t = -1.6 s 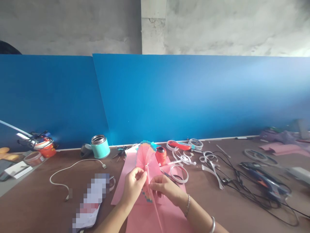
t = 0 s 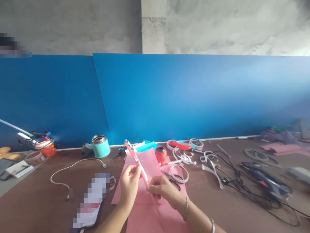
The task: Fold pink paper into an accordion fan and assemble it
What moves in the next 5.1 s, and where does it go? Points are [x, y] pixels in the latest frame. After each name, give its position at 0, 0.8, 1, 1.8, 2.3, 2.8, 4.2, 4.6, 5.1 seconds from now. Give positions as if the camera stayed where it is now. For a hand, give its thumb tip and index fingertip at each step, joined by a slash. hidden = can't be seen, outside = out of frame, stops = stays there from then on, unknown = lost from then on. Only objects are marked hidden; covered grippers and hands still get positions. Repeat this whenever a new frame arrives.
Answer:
pink pleated paper fan: [138, 164] [137, 163] [137, 164] [137, 162] [125, 158] [136, 150] [135, 167] stops
long pink stick: [154, 201] [156, 196] [156, 196] [157, 195] [137, 199] [116, 203] [107, 203] stops
thin white tape roll: [179, 173] [179, 173] [179, 173] [179, 173] [179, 173] [179, 170] [156, 167] [155, 168] [158, 173]
left hand: [141, 166]/[140, 169] [139, 165]/[140, 167] [140, 165]/[140, 168] [138, 162]/[138, 165] [124, 156]/[124, 158] [131, 159]/[132, 163] [150, 171]/[153, 164] [149, 171]/[151, 173] [140, 167]/[142, 168]
right hand: [148, 189]/[152, 191] [149, 186]/[151, 182] [149, 184]/[152, 185] [149, 186]/[152, 186] [160, 180]/[158, 182] [175, 174]/[174, 175] [155, 175]/[150, 169] [154, 175]/[148, 172] [157, 172]/[156, 177]

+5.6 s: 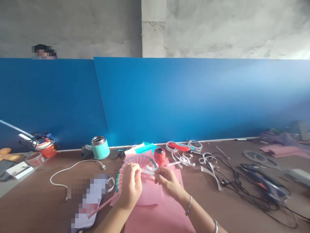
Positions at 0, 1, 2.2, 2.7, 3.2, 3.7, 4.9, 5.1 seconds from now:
thin white tape roll: [157, 175] hidden [185, 192] stops
white tape backing strip: [147, 172] [129, 151] hidden hidden hidden hidden hidden hidden
left hand: [138, 170]/[142, 172] [124, 153]/[125, 156] [123, 186]/[126, 186] [125, 185]/[127, 187] [122, 181]/[128, 177] [121, 182]/[127, 177] [123, 183]/[127, 175] [121, 182]/[126, 174]
right hand: [155, 175]/[156, 180] [170, 168]/[172, 175] [155, 179]/[153, 183] [152, 179]/[150, 184] [134, 176]/[132, 179] [131, 176]/[130, 180] stops

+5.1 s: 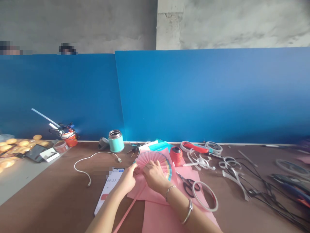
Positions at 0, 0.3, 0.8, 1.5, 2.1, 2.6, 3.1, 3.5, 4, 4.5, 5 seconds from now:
left hand: [136, 177]/[141, 169] [137, 176]/[141, 169] [139, 176]/[142, 170] [137, 172]/[143, 167] [134, 172]/[142, 166] [135, 174]/[142, 167] [137, 174]/[144, 169] [147, 172]/[144, 174] [144, 172]/[145, 173] [146, 171]/[145, 174] [140, 173]/[144, 172]
right hand: [146, 172]/[145, 175] [146, 173]/[145, 176] [147, 173]/[145, 175] [149, 171]/[144, 165] [152, 170]/[150, 168] [154, 171]/[150, 174] stops

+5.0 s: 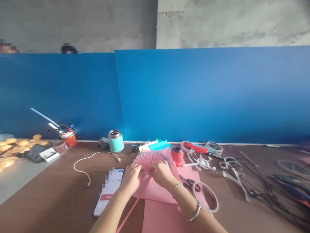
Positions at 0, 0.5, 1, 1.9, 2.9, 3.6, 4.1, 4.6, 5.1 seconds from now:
pink pleated paper fan: [149, 161] [146, 160] [145, 159] [146, 159] [147, 162] [149, 163] [152, 167] [153, 164] [153, 164]
right hand: [153, 171]/[152, 173] [152, 168]/[150, 171] [150, 169]/[148, 171] [149, 169]/[148, 168] [156, 163]/[152, 160] [146, 164]/[145, 166] [147, 166]/[145, 168] stops

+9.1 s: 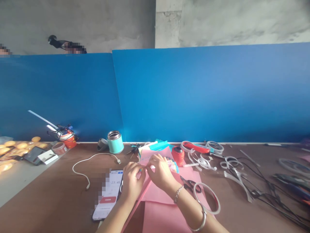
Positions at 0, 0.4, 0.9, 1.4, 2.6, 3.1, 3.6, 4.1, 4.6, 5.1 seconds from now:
pink pleated paper fan: [153, 166] [152, 166] [148, 160] [145, 159] [146, 160] [148, 161] [145, 163] stops
long pink stick: [137, 205] [137, 205] [137, 205] [137, 205] [141, 186] [141, 171] [138, 160] [137, 166] [135, 163] [135, 163]
white tape backing strip: hidden hidden [167, 154] [161, 188] [163, 202] stops
left hand: [143, 168]/[146, 170] [143, 168]/[146, 170] [135, 161]/[136, 162] stops
right hand: [150, 166]/[148, 172] [151, 167]/[149, 170] [177, 148]/[176, 151] [165, 171]/[168, 177] [165, 179]/[161, 180] [174, 157]/[169, 159] [156, 158]/[151, 160] [155, 158]/[152, 160] [155, 161]/[152, 162] [155, 162]/[151, 163]

